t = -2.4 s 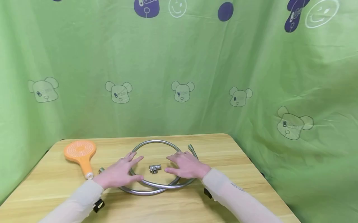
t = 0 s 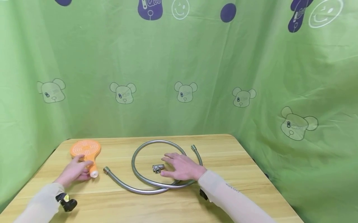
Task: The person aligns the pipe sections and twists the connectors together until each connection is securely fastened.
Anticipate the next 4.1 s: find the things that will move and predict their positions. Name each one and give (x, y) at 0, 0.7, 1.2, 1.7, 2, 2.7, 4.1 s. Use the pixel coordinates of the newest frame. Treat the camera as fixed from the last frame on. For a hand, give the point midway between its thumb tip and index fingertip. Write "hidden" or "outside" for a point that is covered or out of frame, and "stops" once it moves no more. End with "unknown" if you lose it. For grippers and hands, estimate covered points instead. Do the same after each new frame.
left hand: (98, 157) (99, 158) (100, 158) (102, 159) (102, 158) (103, 158) (106, 158)

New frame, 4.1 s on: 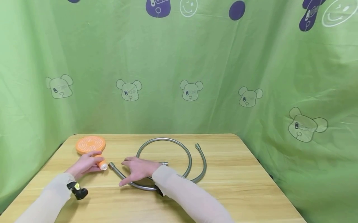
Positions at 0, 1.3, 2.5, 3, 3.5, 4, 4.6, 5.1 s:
orange shower head: (92, 149) (92, 149) (89, 145) (86, 145) (85, 143) stops
flexible metal shower hose: (138, 156) (140, 158) (145, 159) (145, 159) (146, 159) (144, 159) stops
left hand: (112, 155) (112, 155) (110, 151) (108, 151) stops
right hand: (130, 172) (129, 178) (133, 176) (131, 171) (129, 167) (127, 165) (126, 161) (124, 160)

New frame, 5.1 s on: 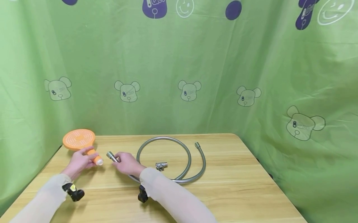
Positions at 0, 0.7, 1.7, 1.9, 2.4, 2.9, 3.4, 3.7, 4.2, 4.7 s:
orange shower head: (82, 144) (82, 140) (81, 134) (81, 132) (79, 128) (81, 126) stops
left hand: (105, 150) (106, 147) (108, 142) (108, 141) (107, 137) (109, 135) stops

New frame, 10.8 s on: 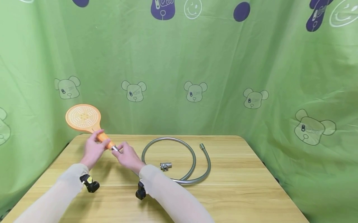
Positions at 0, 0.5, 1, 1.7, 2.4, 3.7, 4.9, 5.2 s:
right hand: (124, 150) (123, 150) (124, 152) (124, 152) (124, 152) (129, 153) (159, 149) (166, 149)

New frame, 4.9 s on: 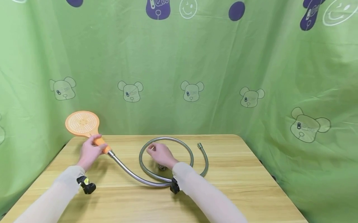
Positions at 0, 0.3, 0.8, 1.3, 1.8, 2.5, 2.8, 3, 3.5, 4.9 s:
orange shower head: (86, 129) (86, 130) (86, 134) (88, 136) (90, 140) (91, 143) stops
left hand: (114, 139) (115, 140) (114, 143) (115, 145) (114, 148) (114, 150) (114, 151) (114, 151) (116, 151) (121, 148)
right hand: (157, 149) (163, 149) (172, 149) (178, 149) (180, 150) (183, 151) (183, 151) (183, 151) (183, 152) (191, 150)

